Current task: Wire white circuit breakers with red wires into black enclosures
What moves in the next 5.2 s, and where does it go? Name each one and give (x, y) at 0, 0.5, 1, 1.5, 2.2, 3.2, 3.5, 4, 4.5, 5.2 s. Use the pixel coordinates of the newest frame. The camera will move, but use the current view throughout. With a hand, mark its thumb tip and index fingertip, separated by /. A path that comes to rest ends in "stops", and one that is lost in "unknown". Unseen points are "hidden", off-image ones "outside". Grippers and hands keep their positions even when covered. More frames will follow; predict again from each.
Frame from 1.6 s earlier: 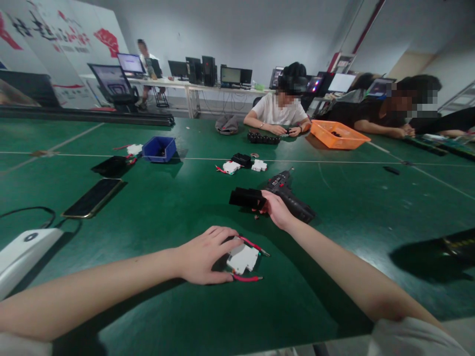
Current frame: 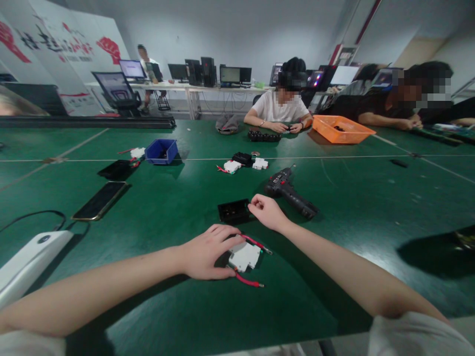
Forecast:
black plastic enclosure: (236, 213) (245, 210) stops
short red wire: (248, 282) (247, 282) (244, 284) (243, 284) (229, 269) (230, 266) (232, 267) (245, 270) stops
short red wire: (256, 243) (256, 243) (256, 243) (256, 243) (256, 243) (256, 243) (256, 243) (245, 236) (244, 233) (245, 232)
left hand: (234, 275)/(247, 241) (233, 274)/(248, 241) (229, 268)/(249, 241) (234, 269)/(248, 241) (230, 281)/(249, 242) (232, 269)/(249, 242) (233, 274)/(244, 242) (244, 283)/(243, 236) (227, 273)/(241, 229) (229, 267)/(241, 229)
right hand: (248, 206)/(253, 209) (258, 207)/(249, 200) (253, 204)/(250, 200) (251, 203)/(249, 201) (251, 202)/(249, 201) (252, 198)/(249, 201) (263, 222)/(259, 217) (250, 270)/(244, 234) (255, 268)/(246, 233) (256, 267)/(251, 232)

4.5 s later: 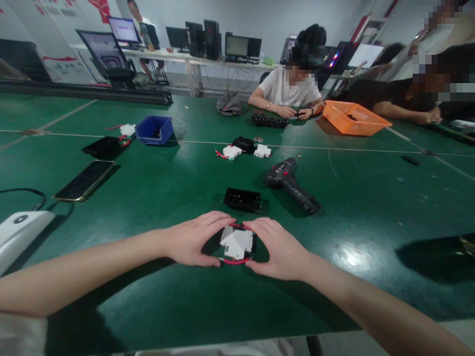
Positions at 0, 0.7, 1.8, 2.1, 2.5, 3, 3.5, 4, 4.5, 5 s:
white circuit breaker: (237, 242) (237, 242) (237, 242) (237, 242) (237, 242) (236, 242) (236, 243) (236, 242) (265, 240) (277, 210)
left hand: (218, 266)/(237, 221) (221, 259)/(237, 221) (224, 262)/(235, 221) (220, 259)/(236, 220) (221, 256)/(237, 228) (220, 252)/(238, 226) (213, 251)/(229, 236) (221, 260)/(227, 238) (220, 257)/(225, 241) (222, 253)/(231, 253)
right hand: (248, 262)/(241, 226) (249, 262)/(246, 225) (249, 260)/(253, 233) (249, 262)/(247, 227) (255, 239)/(253, 227) (253, 259)/(242, 238) (251, 270)/(241, 244) (242, 261)/(236, 237) (269, 255)/(259, 231) (276, 220)/(274, 203)

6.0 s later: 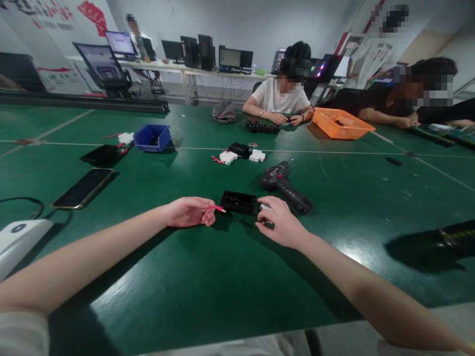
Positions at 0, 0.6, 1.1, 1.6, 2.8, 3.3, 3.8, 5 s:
black plastic enclosure: (239, 203) (239, 203) (239, 203) (239, 203) (246, 212) (244, 214) (242, 218) (253, 190)
white circuit breaker: (266, 213) (268, 213) (271, 213) (272, 211) (273, 204) (273, 204) (273, 204) hidden
short red wire: (217, 209) (205, 198) (205, 206) (208, 206) (212, 205) (219, 213) (215, 202) (215, 201)
left hand: (211, 207)/(209, 212) (208, 196)/(196, 211) (207, 201)/(192, 213) (211, 205)/(193, 213) (212, 203)/(198, 215) (211, 210)/(211, 213) (214, 203)/(207, 215) (215, 198)/(206, 212)
right hand: (260, 224)/(262, 224) (267, 224)/(265, 225) (267, 218)/(267, 220) (274, 206)/(274, 210) (258, 226)/(255, 226) (261, 225)/(256, 224) (253, 230)/(250, 225) (256, 219)/(253, 201)

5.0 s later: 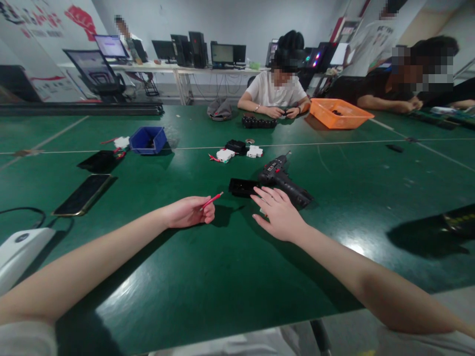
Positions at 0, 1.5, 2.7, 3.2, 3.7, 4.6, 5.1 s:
white circuit breaker: hidden (263, 203) (252, 223) (252, 226) (252, 226) (251, 225) (274, 210)
short red wire: (213, 200) (213, 197) (215, 198) (215, 200) (220, 209) (216, 203) (221, 213)
left hand: (213, 197)/(204, 211) (212, 197)/(205, 208) (213, 198)/(206, 209) (215, 202)/(206, 211) (214, 208)/(210, 212) (215, 211)/(214, 214) (215, 214)/(217, 216)
right hand: (255, 215)/(251, 197) (264, 216)/(263, 193) (256, 231)/(253, 224) (275, 238)/(292, 233) (279, 230)/(285, 233) (261, 227)/(257, 208) (273, 199)/(267, 201)

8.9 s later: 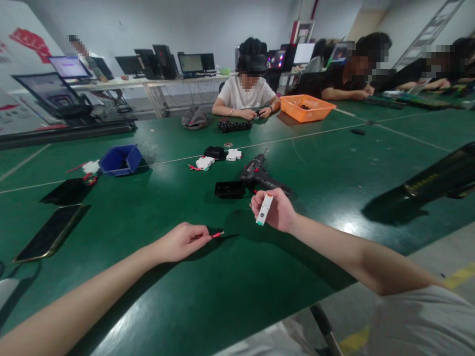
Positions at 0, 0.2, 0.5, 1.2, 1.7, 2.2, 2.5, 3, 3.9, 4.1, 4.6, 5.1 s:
white circuit breaker: (264, 210) (261, 212) (256, 210) (242, 226) (241, 223) (240, 226) (240, 228) (240, 229) (235, 229) (230, 229) stops
left hand: (212, 238)/(204, 246) (212, 238)/(204, 246) (213, 238)/(205, 245) (207, 241)/(219, 234) (207, 236)/(217, 228) (210, 239)/(213, 233) stops
right hand: (266, 192)/(262, 202) (263, 194)/(260, 203) (259, 191)/(254, 198) (242, 217)/(239, 217) (238, 223)/(238, 217) (238, 226)/(235, 221) (238, 233)/(237, 225) (249, 236)/(241, 228) (241, 234)/(241, 232) (238, 236)/(239, 232) stops

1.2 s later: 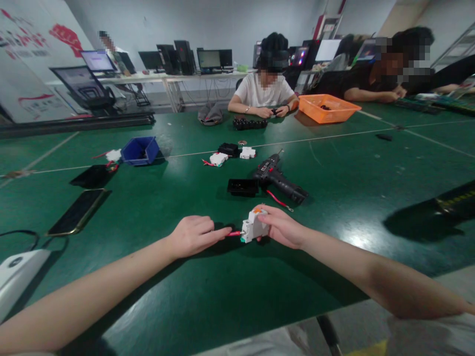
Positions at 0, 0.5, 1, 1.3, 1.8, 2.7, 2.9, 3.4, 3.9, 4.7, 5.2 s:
white circuit breaker: (255, 225) (253, 223) (252, 225) (252, 227) (252, 228) (246, 227) (242, 227) (238, 226) (238, 226) (234, 227) (229, 223)
short red wire: (234, 234) (233, 229) (232, 231) (230, 231) (228, 231) (226, 231) (221, 231) (222, 232) hidden hidden hidden
left hand: (218, 237)/(230, 231) (219, 232)/(228, 225) (221, 235)/(224, 229) (220, 232)/(225, 226) (220, 234)/(224, 225) (219, 231)/(222, 229) (217, 231)/(220, 226) (222, 235)/(223, 228) (224, 233)/(223, 227) (220, 232)/(221, 228) (216, 228)/(216, 224)
right hand: (256, 217)/(252, 216) (251, 222)/(250, 216) (250, 225)/(247, 219) (249, 232)/(248, 224) (260, 236)/(253, 227) (252, 234)/(252, 231) (249, 235)/(250, 231) (245, 235)/(244, 228) (246, 235)/(246, 229) (270, 184)/(279, 174) (268, 185)/(275, 183)

